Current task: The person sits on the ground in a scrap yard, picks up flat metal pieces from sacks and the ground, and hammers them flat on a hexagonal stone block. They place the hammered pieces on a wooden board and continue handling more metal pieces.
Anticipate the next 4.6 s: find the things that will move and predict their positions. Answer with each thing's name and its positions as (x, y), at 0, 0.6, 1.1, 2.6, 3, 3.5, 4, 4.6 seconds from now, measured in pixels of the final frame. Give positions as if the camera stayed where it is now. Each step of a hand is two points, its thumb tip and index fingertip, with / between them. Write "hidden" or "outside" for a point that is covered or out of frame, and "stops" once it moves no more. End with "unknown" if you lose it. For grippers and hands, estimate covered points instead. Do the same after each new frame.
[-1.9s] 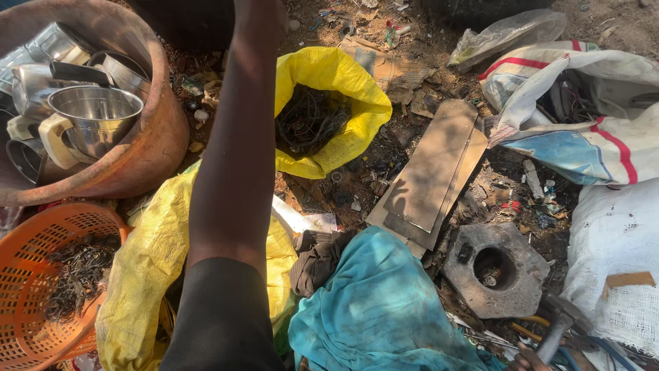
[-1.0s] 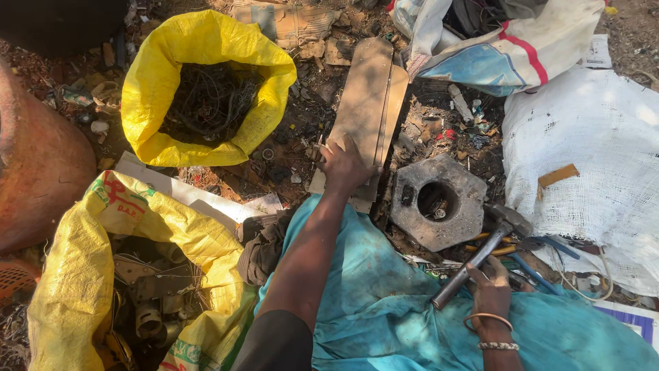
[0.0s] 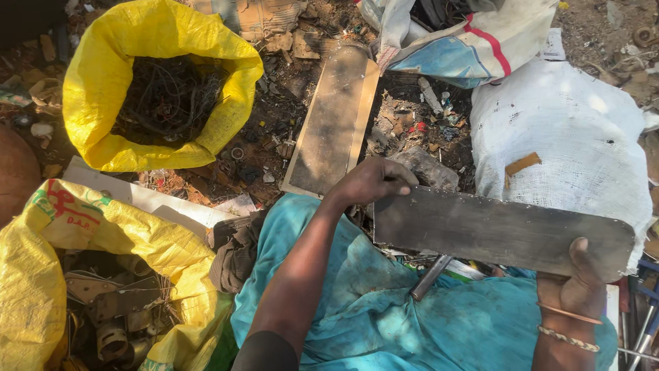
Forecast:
steel-handled hammer: (437, 270) (437, 270) (437, 270) (572, 216) (533, 197) (454, 194) (419, 194) (431, 196)
dusty metal fan blade: (502, 233) (482, 177) (410, 166) (390, 153) (393, 164) (388, 159) (387, 156) (383, 146)
left hand: (408, 190)/(412, 174) (388, 157)/(391, 158) (376, 151)/(394, 173) (363, 140)/(358, 158) (365, 142)/(355, 156) (362, 140)/(352, 157) (359, 138)/(351, 156) (356, 135)/(345, 152)
right hand: (579, 241)/(588, 219) (540, 201)/(578, 182) (405, 188)/(398, 147) (515, 211)/(550, 213) (505, 236)/(519, 237) (443, 241)/(451, 244) (428, 227)/(445, 233) (430, 229)/(444, 229)

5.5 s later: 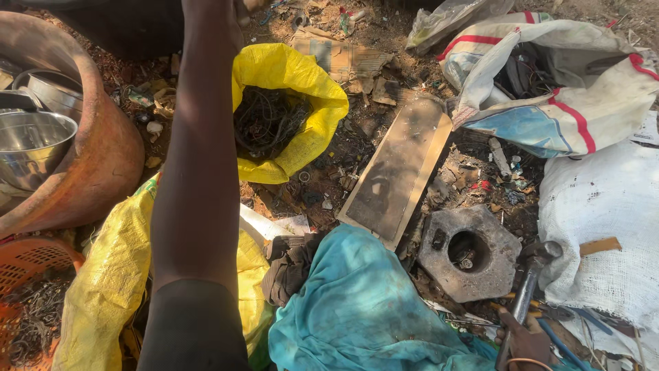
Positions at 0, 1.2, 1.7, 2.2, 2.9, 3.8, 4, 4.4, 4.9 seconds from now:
steel-handled hammer: (523, 299) (508, 301) (508, 301) (508, 301) (508, 301) (508, 301) (510, 301) (529, 305) (649, 326)
dusty metal fan blade: (395, 167) (394, 155) (497, 147) (539, 259) (504, 232) (444, 195) (449, 201) (440, 203) (438, 210)
left hand: outside (398, 199)/(374, 164) (409, 184)/(416, 171) (436, 198)/(427, 195) (437, 213)/(423, 211) (412, 180)/(415, 184) (416, 181)/(415, 187) (413, 180)/(412, 185) (413, 184)/(409, 193)
right hand: (501, 310)/(507, 309) (518, 312)/(525, 308) (576, 315)/(567, 300) (609, 305)/(627, 291) (554, 250)/(586, 222) (508, 297)/(546, 294) (494, 319)/(519, 313) (507, 308)/(510, 310) (592, 304)/(604, 306)

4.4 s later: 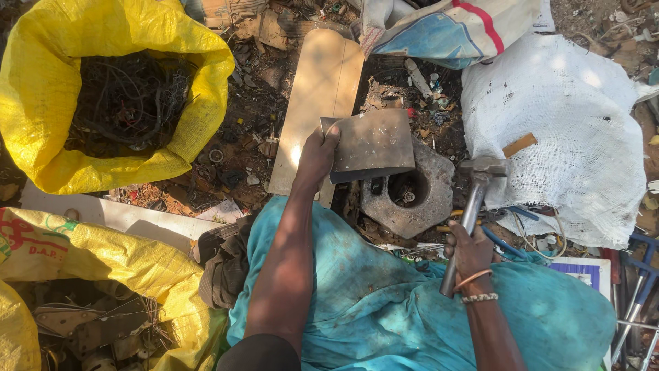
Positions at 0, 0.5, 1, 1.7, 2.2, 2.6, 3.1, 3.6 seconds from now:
steel-handled hammer: (470, 218) (578, 224) (571, 215) (528, 195) (482, 202) (470, 213) (457, 214) (443, 219)
dusty metal fan blade: (371, 144) (371, 152) (361, 155) (355, 143) (355, 143) (325, 100) hidden hidden
left hand: (337, 127)/(339, 132) (339, 131)/(338, 141) (329, 133)/(321, 143) (321, 125)/(314, 136) (322, 125)/(319, 136) (276, 54)/(279, 71) (292, 77)/(293, 76) (334, 153)/(290, 121)
right hand: (452, 224)/(455, 225) (523, 209)/(533, 206) (526, 226)/(515, 222) (464, 215)/(462, 221) (465, 217)/(467, 222) (458, 228)/(463, 224) (452, 216)/(467, 210) (455, 219)/(460, 211)

